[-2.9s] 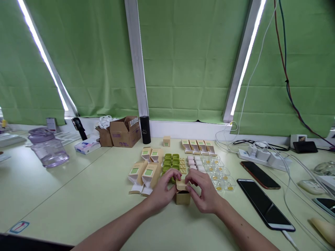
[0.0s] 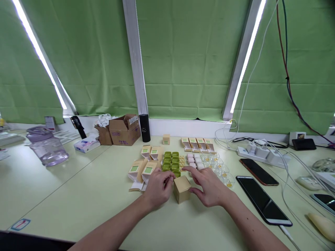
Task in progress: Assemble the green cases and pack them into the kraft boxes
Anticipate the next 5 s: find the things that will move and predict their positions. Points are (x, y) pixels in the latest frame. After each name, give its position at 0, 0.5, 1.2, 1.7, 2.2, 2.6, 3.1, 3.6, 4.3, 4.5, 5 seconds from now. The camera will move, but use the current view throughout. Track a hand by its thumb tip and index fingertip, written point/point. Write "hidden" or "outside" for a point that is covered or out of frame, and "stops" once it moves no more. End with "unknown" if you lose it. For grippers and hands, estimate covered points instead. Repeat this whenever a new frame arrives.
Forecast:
small kraft box with tuck lid: (182, 189) (184, 189) (185, 191) (171, 139) (167, 143) stops
left hand: (173, 178)/(176, 183) (173, 178)/(175, 181) (183, 197)/(192, 178) (170, 141)/(174, 133) (167, 142)/(169, 137) (169, 144)/(168, 138) (167, 145)/(166, 140) unknown
right hand: (192, 189)/(183, 171) (197, 173)/(190, 166) (194, 173)/(190, 166) (194, 173)/(190, 164) (192, 176)/(186, 168) (191, 177)/(185, 168) (191, 178)/(185, 169) (190, 179)/(184, 169) (186, 185)/(186, 187) (190, 187)/(187, 189) (186, 182)/(185, 182)

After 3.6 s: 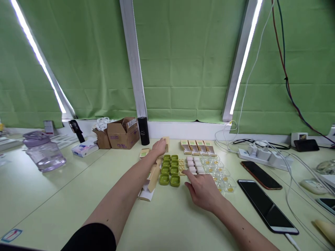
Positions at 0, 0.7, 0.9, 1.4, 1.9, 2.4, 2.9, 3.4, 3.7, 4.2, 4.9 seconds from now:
green square case: (175, 181) (175, 181) (175, 181) (175, 181) (177, 183) (182, 177) (183, 174) (182, 173) (181, 173) (182, 174) (181, 178)
right hand: (190, 184)/(184, 174) (186, 190)/(185, 192) (190, 193)/(187, 194) (186, 187)/(185, 187) (186, 186)/(183, 177) (185, 183)/(183, 169) (186, 181)/(186, 166) (188, 180)/(188, 165) (188, 180)/(184, 166) (186, 179)/(182, 166) (184, 178)/(184, 163)

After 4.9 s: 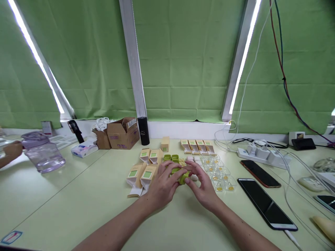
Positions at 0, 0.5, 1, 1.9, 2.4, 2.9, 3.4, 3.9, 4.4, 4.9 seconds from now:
green square case: (183, 176) (176, 169) (177, 169) (176, 168) (177, 170) (179, 171) (180, 172) (181, 174) (181, 176) (181, 177)
small yellow ring clip: hidden hidden hidden (184, 174) (188, 170) (189, 168) (188, 170) (187, 172) (185, 176) (184, 177)
left hand: (176, 179)/(186, 171) (174, 176)/(176, 163) (178, 177)/(175, 163) (178, 174)/(173, 162) (178, 176)/(175, 163) (179, 179)/(177, 165) (179, 180)/(178, 166) (180, 182)/(180, 168) (181, 184)/(183, 170) (182, 185)/(184, 171)
right hand: (186, 177)/(185, 163) (191, 187)/(183, 181) (191, 185)/(185, 182) (191, 173)/(186, 176) (190, 168)/(188, 166) (192, 166)/(192, 172) (188, 172)/(190, 169) (187, 174)/(186, 171) (189, 176)/(183, 174) (188, 177)/(184, 178)

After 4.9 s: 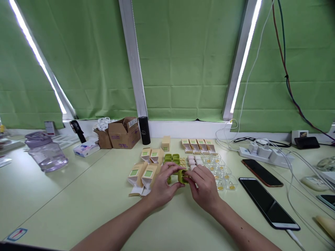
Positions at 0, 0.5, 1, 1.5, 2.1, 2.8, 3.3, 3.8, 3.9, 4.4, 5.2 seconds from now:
small yellow ring clip: (185, 176) (184, 175) (182, 174) (181, 173) (179, 173) (179, 173) (178, 173) (178, 173) (178, 173) (179, 174) hidden
left hand: (183, 184)/(184, 170) (183, 185)/(186, 171) (180, 178)/(182, 164) (182, 178)/(181, 164) (180, 172)/(180, 174) (179, 172)/(179, 175) (180, 172)/(178, 174) (180, 171)/(177, 174) (180, 171)/(177, 174) (180, 171)/(177, 173) (179, 178)/(180, 163)
right hand: (188, 176)/(185, 177) (187, 176)/(185, 179) (190, 180)/(184, 173) (190, 179)/(185, 165) (190, 178)/(184, 167) (189, 178)/(184, 167) stops

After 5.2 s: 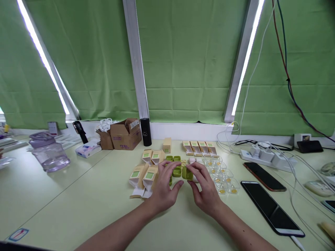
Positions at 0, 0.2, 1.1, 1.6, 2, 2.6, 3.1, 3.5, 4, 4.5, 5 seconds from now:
green square case: (187, 173) (186, 174) (185, 174) (185, 174) (185, 173) (188, 171) (188, 174) (178, 156) (178, 162) stops
small yellow ring clip: hidden hidden hidden hidden hidden (184, 174) (186, 174) (174, 156) hidden hidden hidden
white rounded insert: hidden hidden hidden hidden hidden hidden hidden (198, 178) (197, 176) (195, 176) (194, 167)
left hand: (181, 180)/(182, 165) (181, 180)/(183, 166) (179, 179)/(183, 167) (180, 179)/(183, 168) (182, 180)/(182, 165) (181, 180)/(183, 163) (183, 177)/(191, 168) (184, 162)/(178, 152) (181, 168)/(176, 157) stops
right hand: (193, 180)/(187, 167) (192, 181)/(186, 172) (191, 180)/(181, 173) (192, 180)/(182, 174) (191, 180)/(185, 174) (194, 168)/(193, 174) (196, 168)/(193, 175) (206, 161)/(204, 165) (198, 179)/(195, 172) (199, 180)/(196, 176) (195, 167)/(195, 164)

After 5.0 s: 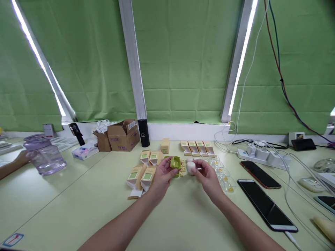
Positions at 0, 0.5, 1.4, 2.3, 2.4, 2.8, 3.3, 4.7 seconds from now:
green square case: (175, 163) (177, 165) (178, 165) (182, 171) (182, 172) (184, 173) (185, 174) (181, 172)
white rounded insert: (191, 167) (191, 167) (190, 166) (189, 171) (189, 172) (189, 173) (189, 174) (186, 174)
left hand: (179, 169)/(174, 158) (181, 172)/(175, 159) (181, 172)/(176, 159) (184, 179)/(183, 165) (185, 180)/(183, 165) (185, 182)/(183, 167) (185, 182)/(184, 169) (185, 173)/(186, 161)
right hand: (192, 167)/(192, 164) (193, 167)/(192, 164) (191, 171)/(189, 161) (189, 169)/(186, 171) (189, 169)/(186, 172) (188, 169)/(186, 173) (188, 169)/(185, 175) (188, 178)/(182, 168)

